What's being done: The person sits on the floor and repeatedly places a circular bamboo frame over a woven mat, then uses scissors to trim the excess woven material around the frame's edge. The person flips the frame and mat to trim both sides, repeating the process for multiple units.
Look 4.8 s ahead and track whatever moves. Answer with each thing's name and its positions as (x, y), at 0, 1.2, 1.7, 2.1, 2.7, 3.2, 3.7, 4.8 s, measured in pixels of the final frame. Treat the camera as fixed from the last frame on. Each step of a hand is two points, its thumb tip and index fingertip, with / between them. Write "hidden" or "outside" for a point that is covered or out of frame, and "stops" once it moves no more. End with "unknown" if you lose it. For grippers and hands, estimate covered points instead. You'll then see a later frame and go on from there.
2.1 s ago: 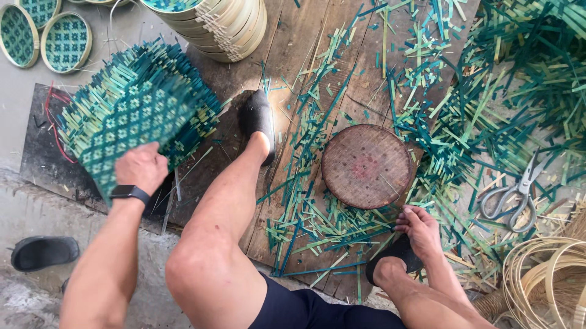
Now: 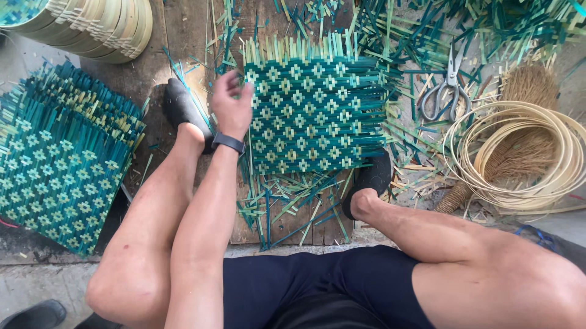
thin bamboo hoop: hidden (327, 110) (308, 60) (322, 100) (310, 96) (309, 118) (311, 111) (311, 114)
left hand: (252, 86)/(236, 74) (239, 85)/(245, 114) (229, 92)/(251, 85) (244, 90)/(261, 99) (241, 92)/(248, 96) (263, 124)/(259, 121) (265, 116)/(261, 114) (294, 76)/(294, 71)

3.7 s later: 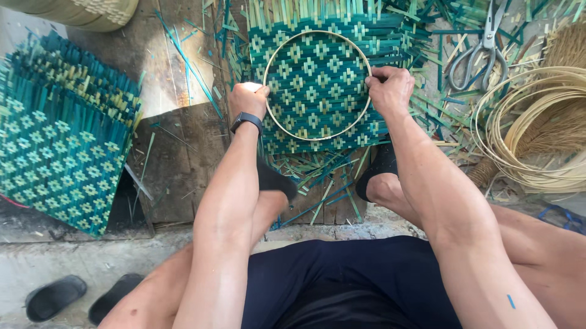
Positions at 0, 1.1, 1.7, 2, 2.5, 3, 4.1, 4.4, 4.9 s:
teal patterned woven mat: (319, 80) (319, 80) (319, 80) (319, 80) (312, 84) (313, 89) stops
left hand: (266, 89)/(262, 87) (299, 42)/(298, 35) (298, 34)/(297, 37) (298, 38)/(297, 38) (297, 43)/(300, 48) (300, 43)/(294, 53) (270, 74)/(268, 83) (266, 84)/(267, 99) (258, 86)/(255, 89)
right hand: (369, 79)/(375, 71) (298, 152)/(292, 105) (292, 139)/(286, 112) (285, 135)/(286, 114) (320, 44)/(318, 35) (327, 53)/(340, 53) (270, 52)/(298, 53) (270, 52)/(300, 55) (311, 29)/(322, 24)

